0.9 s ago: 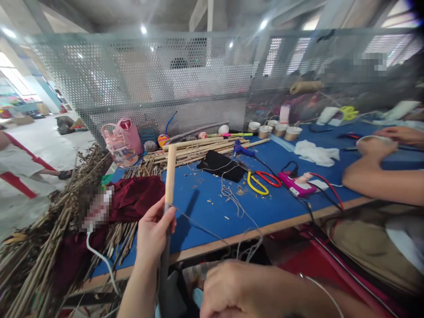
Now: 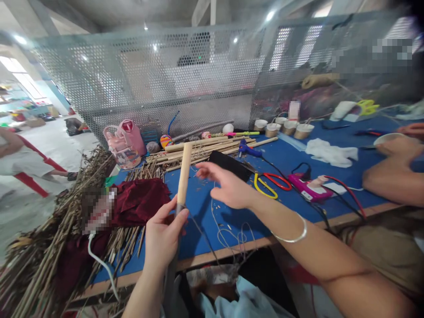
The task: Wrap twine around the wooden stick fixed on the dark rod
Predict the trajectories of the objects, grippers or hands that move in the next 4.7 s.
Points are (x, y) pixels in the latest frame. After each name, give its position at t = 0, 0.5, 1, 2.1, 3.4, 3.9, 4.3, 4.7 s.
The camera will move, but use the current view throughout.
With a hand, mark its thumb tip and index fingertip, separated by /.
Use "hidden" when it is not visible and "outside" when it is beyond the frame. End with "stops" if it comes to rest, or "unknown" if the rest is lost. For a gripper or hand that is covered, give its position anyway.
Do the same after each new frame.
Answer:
wooden stick with dark gray rod section: (180, 213) (185, 208) (185, 207) (197, 224) (190, 220) (192, 217) stops
left hand: (187, 211)/(179, 196) (192, 206)/(185, 192) (193, 206)/(184, 192) (194, 219)/(194, 213) (197, 224)/(185, 213) (199, 221)/(192, 212) (198, 219)/(191, 209) (197, 219)/(196, 216)
right hand: (214, 196)/(194, 175) (202, 213)/(189, 204) (196, 193)/(198, 202) (203, 217)/(195, 215) (197, 213)/(184, 208) (197, 211)/(193, 205) stops

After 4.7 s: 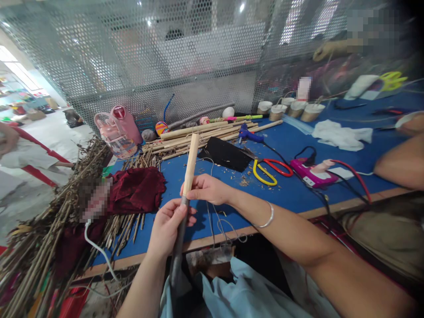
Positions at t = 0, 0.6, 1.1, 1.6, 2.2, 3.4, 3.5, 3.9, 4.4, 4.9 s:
wooden stick with dark gray rod section: (184, 205) (181, 202) (183, 206) (185, 208) (181, 204) (182, 206) (182, 206) (186, 204) (191, 183) (195, 180)
left hand: (189, 206)/(188, 203) (188, 206)/(179, 193) (185, 207)/(183, 200) (183, 205)/(191, 204) (187, 208)/(177, 197) (189, 214)/(177, 198) (188, 212)/(179, 198) (187, 201)/(188, 194) (186, 166)/(199, 181) (200, 180)/(205, 175)
right hand: (187, 197)/(183, 196) (186, 197)/(172, 188) (188, 199)/(182, 194) (184, 197)/(182, 195) (185, 200)/(174, 193) (184, 201)/(181, 196) (185, 202)/(181, 197) (188, 192)/(187, 188) (185, 164)/(189, 167) (189, 161)/(192, 164)

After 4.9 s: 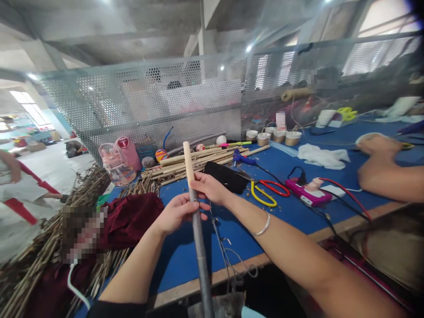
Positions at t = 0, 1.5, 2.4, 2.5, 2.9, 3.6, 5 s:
thin gray twine: (224, 246) (225, 247) (224, 249) (224, 250) (227, 252) (235, 250) hidden
left hand: (200, 203)/(204, 198) (196, 198)/(189, 191) (197, 203)/(199, 201) (197, 203)/(197, 200) (199, 202)/(196, 205) (198, 200)/(196, 202) (199, 211)/(195, 208)
right hand: (188, 184)/(192, 187) (193, 187)/(188, 188) (192, 190)/(187, 192) (192, 190)/(188, 192) (194, 190)/(186, 187) (198, 191)/(186, 189) unknown

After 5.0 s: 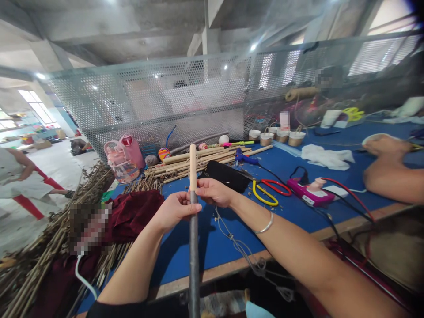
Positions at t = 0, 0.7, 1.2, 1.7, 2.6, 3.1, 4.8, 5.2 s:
wooden stick with dark gray rod section: (193, 202) (195, 204) (195, 203) (194, 203) (195, 204) (195, 206) (170, 226) (176, 228)
left hand: (202, 207)/(198, 204) (202, 204)/(198, 203) (202, 206)/(196, 202) (202, 207)/(196, 204) (201, 204)/(196, 202) (201, 207)/(199, 204) (181, 193)/(175, 202) (194, 202)/(186, 211)

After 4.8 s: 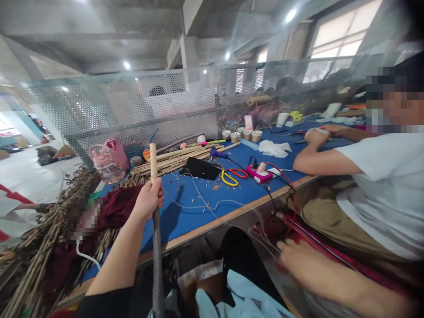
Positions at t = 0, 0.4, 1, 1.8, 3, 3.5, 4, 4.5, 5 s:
wooden stick with dark gray rod section: (156, 203) (160, 201) (166, 183) (169, 182) (175, 184) (174, 185) stops
left hand: (163, 179)/(159, 187) (171, 182)/(167, 190) (173, 166)/(173, 172) (167, 170)/(172, 171) (173, 177)/(178, 181) (177, 182)/(176, 183) (174, 185)/(178, 186) (176, 185)/(170, 181) (183, 192)/(171, 180)

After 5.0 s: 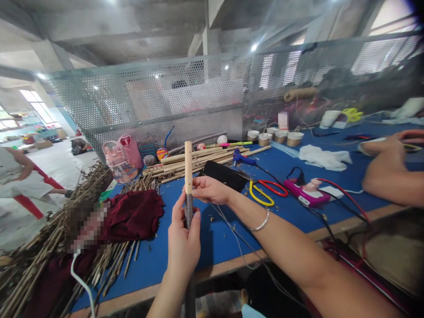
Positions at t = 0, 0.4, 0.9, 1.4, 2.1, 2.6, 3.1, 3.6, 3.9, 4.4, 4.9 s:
wooden stick with dark gray rod section: (189, 205) (190, 205) (185, 210) (186, 211) (185, 212) (185, 214) (185, 216) (183, 216) (184, 219) (165, 212) (178, 191)
thin gray twine: (235, 233) (235, 232) (236, 237) (237, 240) (239, 241) (239, 240) (240, 242) (239, 243) (237, 243) (230, 257) (216, 230)
left hand: (201, 214)/(186, 194) (199, 213)/(187, 195) (196, 214)/(181, 202) (194, 212)/(182, 202) (193, 211)/(179, 205) (189, 216)/(188, 211) (192, 216)/(183, 210) (193, 214)/(188, 206) (188, 214)/(193, 212) (173, 198)/(177, 193) (188, 180)/(187, 174)
right hand: (191, 194)/(185, 193) (193, 194)/(184, 193) (187, 200)/(180, 197) (188, 202)/(179, 200) (188, 202)/(179, 198) (190, 207)/(180, 202) (189, 207)/(180, 203) (188, 206)/(183, 201) (189, 205)/(181, 202) (197, 200)/(188, 194) (189, 179)/(188, 174)

